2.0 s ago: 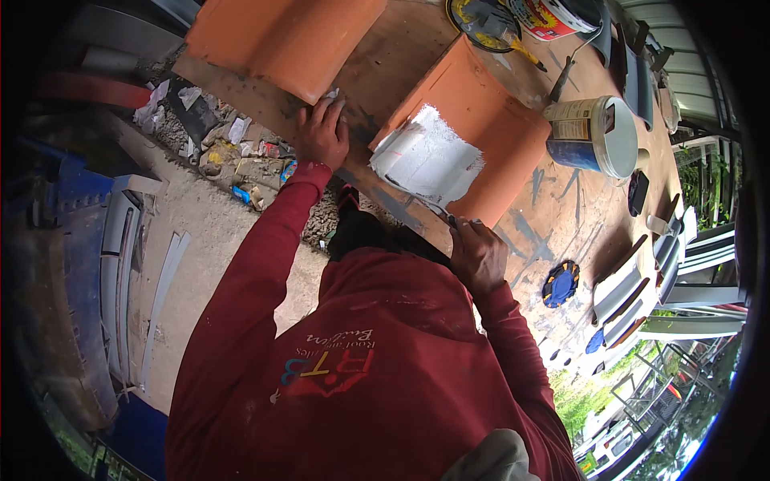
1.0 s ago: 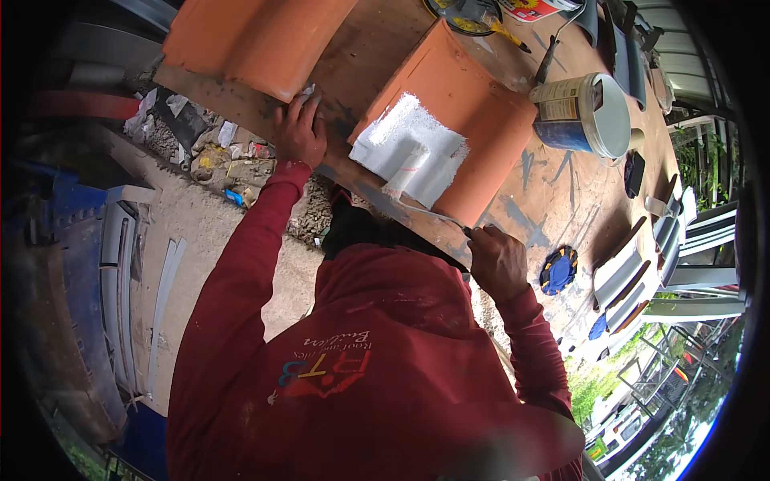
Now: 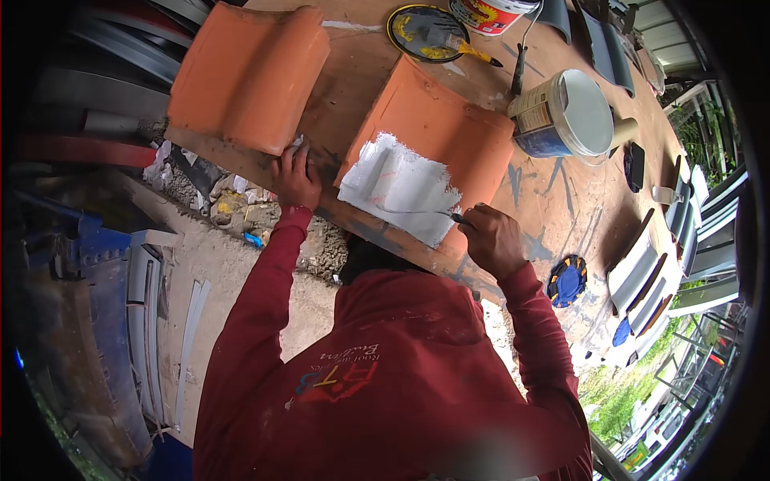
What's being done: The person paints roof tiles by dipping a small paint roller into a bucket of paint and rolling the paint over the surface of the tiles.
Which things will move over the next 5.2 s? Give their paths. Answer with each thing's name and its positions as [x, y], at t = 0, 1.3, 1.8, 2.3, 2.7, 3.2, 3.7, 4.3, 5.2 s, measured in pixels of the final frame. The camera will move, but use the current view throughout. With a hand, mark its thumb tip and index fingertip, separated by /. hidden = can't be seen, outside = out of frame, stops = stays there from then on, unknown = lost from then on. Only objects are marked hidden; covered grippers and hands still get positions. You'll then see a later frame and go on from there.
small paint roller with black handle: [409, 213] [417, 184] [429, 176] [453, 169] [470, 172] [427, 125] [450, 130] [465, 129] [475, 87]
right hand: [462, 225]/[466, 224] [471, 193]/[478, 194] [479, 184]/[488, 187] [507, 181]/[514, 184] [520, 179]/[529, 184] [480, 128]/[486, 130] [502, 139]/[503, 140] [513, 138]/[516, 139] [490, 134]/[485, 149]

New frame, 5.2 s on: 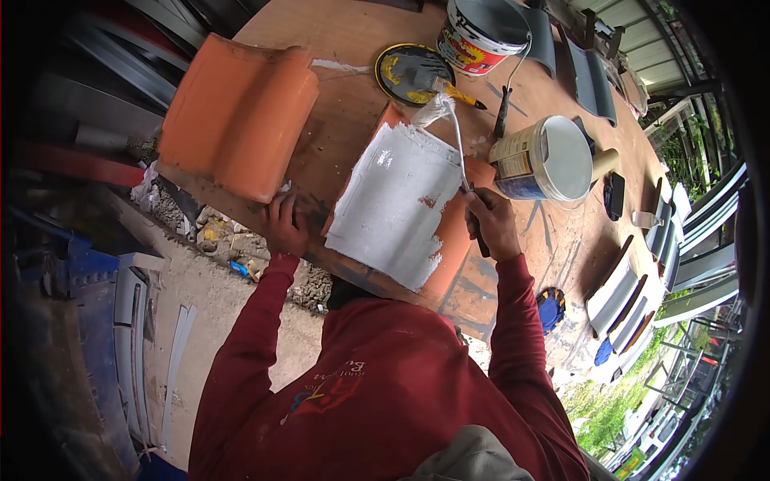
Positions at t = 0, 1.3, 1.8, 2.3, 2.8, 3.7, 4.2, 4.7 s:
small paint roller with black handle: [458, 142] [433, 130] [438, 137] [418, 159] [389, 153] [377, 164] [375, 176] [454, 233]
right hand: [470, 190]/[465, 203] [443, 175]/[446, 187] [436, 181]/[428, 194] [454, 189]/[458, 185] [392, 193]/[392, 207] [368, 191]/[365, 204] [370, 210]/[366, 226] [492, 245]/[494, 245]

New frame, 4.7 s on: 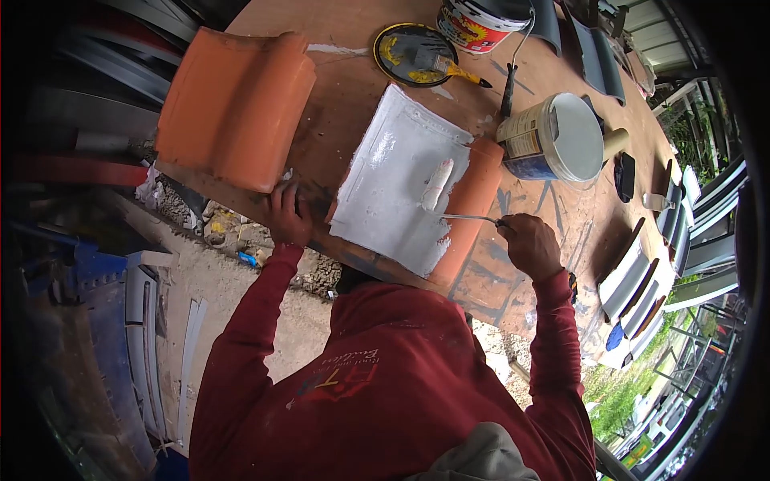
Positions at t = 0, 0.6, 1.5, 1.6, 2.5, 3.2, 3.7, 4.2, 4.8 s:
small paint roller with black handle: [462, 216] [467, 218] [423, 238] [464, 258] [492, 159] [443, 164] [444, 169] [493, 168] [504, 174]
right hand: [502, 228]/[504, 229] [507, 227]/[513, 227] [467, 254]/[473, 254] [506, 274]/[510, 273] [516, 199]/[512, 216] [475, 198]/[481, 206] [479, 194]/[486, 200] [494, 206]/[483, 211] [502, 203]/[487, 208]

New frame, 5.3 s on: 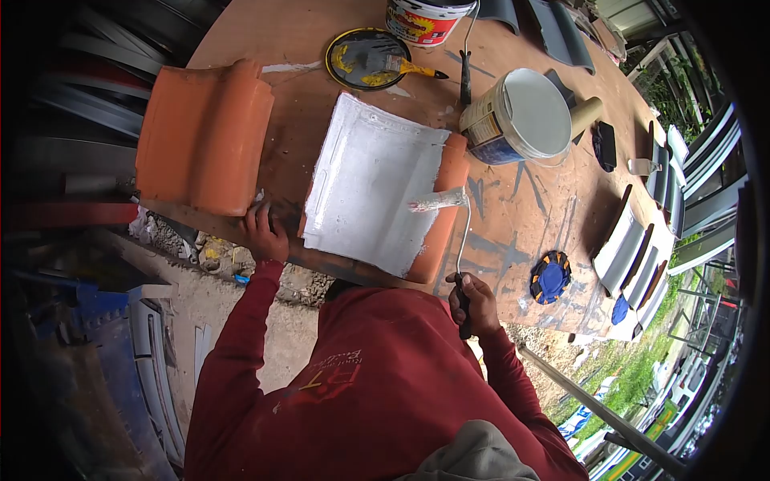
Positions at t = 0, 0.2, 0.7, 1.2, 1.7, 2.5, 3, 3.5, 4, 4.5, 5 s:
small paint roller with black handle: [464, 233] [460, 189] [460, 174] [451, 202] [432, 194] [464, 189] [462, 219] [461, 245] [442, 306] [437, 294] [433, 275]
right hand: [467, 271]/[449, 278] [458, 226]/[442, 232] [456, 212]/[442, 221] [438, 239]/[421, 240] [427, 209]/[422, 209] [460, 204]/[449, 198] [446, 247]/[436, 241] [441, 275]/[432, 269] [434, 344]/[423, 335] [429, 332]/[418, 323] [460, 318]/[458, 308]

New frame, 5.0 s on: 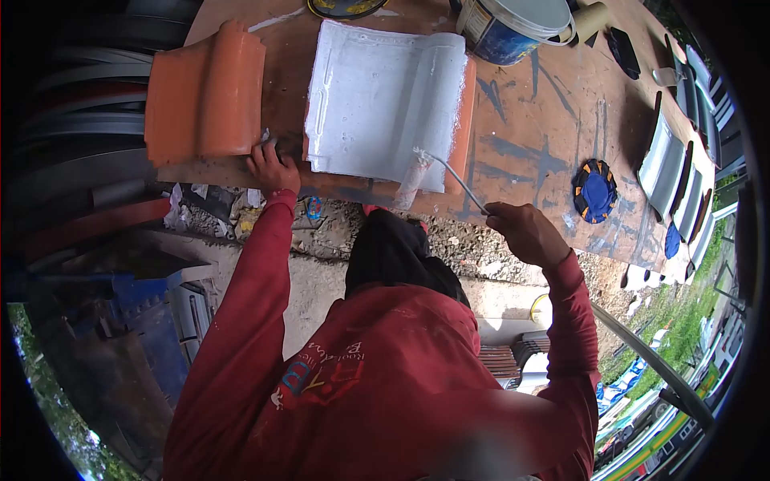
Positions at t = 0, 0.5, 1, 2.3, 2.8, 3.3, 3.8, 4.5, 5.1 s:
small paint roller with black handle: [452, 174] [413, 163] [479, 224] [492, 227] [501, 115] [500, 140] [493, 206] [495, 176] [495, 194]
left hand: [281, 154]/[274, 141] [281, 152]/[274, 140] [283, 154]/[276, 141] [296, 154]/[299, 152] [296, 152]/[295, 150] [296, 151]/[298, 152] [292, 153]/[288, 150] stops
right hand: [492, 223]/[488, 213] [451, 194]/[453, 194] [481, 273]/[467, 267] [491, 275]/[478, 270] [499, 135]/[483, 137] [502, 175]/[486, 178] [498, 250]/[482, 249] [501, 207]/[484, 209] [491, 232]/[478, 237]

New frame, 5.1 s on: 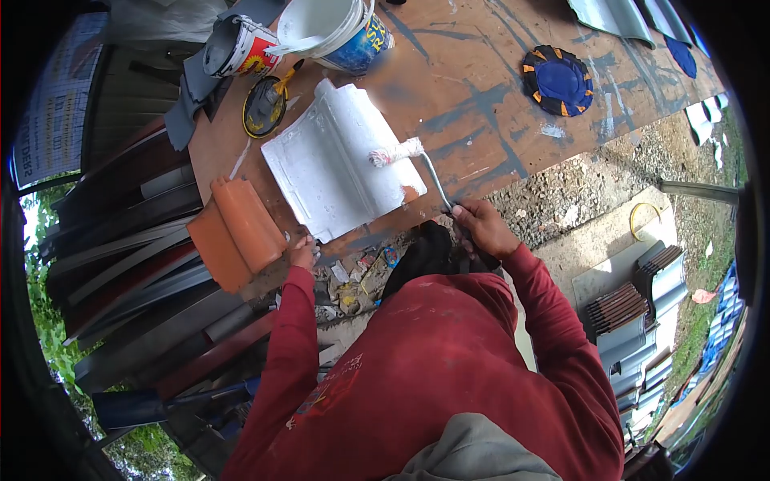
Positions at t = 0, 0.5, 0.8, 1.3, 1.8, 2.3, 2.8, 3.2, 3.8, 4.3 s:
small paint roller with black handle: [433, 176] [457, 219] [445, 204] [451, 197] [444, 208] [333, 230] [344, 208] [334, 212] [355, 204] [418, 173]
curved terracotta roof tile with white paint: [340, 161] [340, 161] [340, 161] [340, 161] [340, 161] [324, 165] stops
left hand: [311, 235]/[310, 234] [313, 233]/[313, 234] [309, 234]/[311, 234] [309, 233]/[312, 233] [302, 233]/[315, 233] [246, 231]/[278, 233] [229, 230]/[265, 231] [221, 228]/[265, 226] stops
right hand: [453, 208]/[448, 220] [483, 265]/[479, 273] [469, 248]/[466, 238] [487, 238]/[483, 229] [476, 264]/[474, 255] [392, 279]/[383, 262] [401, 238]/[388, 227] [397, 233]/[383, 224] [427, 222]/[412, 208] [474, 221]/[468, 206]

